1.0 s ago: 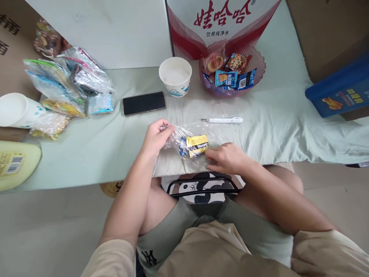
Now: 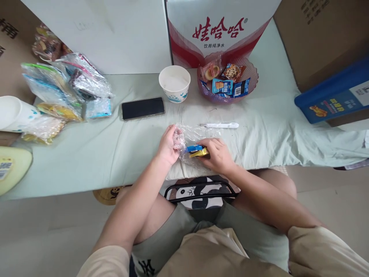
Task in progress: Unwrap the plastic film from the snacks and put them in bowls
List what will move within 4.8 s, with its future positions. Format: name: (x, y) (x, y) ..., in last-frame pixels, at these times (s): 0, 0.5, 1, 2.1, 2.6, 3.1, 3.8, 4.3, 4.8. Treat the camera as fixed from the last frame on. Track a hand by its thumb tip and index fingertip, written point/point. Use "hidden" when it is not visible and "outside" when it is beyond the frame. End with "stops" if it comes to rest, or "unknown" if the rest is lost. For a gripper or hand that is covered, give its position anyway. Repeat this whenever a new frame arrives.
clear plastic film: (193, 144) (198, 148) (199, 148) (187, 147) (187, 144) (192, 141) (189, 141) (199, 134) (200, 136)
bundle of yellow and blue snack packets: (197, 152) (245, 68) (221, 73) (228, 75) stops
left hand: (177, 123)/(175, 130) (179, 123)/(176, 130) (180, 122)/(177, 130) (172, 145)/(169, 119) (164, 126)/(161, 123) (170, 141)/(168, 138) (164, 138)/(166, 133) (172, 149)/(170, 143) (176, 132)/(171, 136)
right hand: (198, 153)/(196, 146) (232, 86)/(239, 71) (216, 78)/(226, 72) (215, 157)/(200, 143) (220, 157)/(205, 143) (209, 159)/(211, 145) (214, 150)/(212, 150) (236, 131)/(237, 135) (227, 126)/(230, 130)

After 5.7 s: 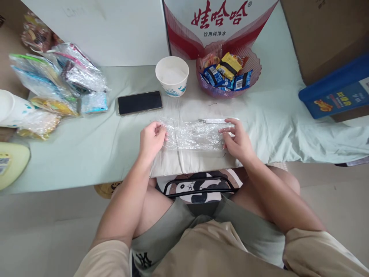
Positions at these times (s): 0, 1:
left hand: (165, 127)/(164, 129) (158, 120)/(159, 126)

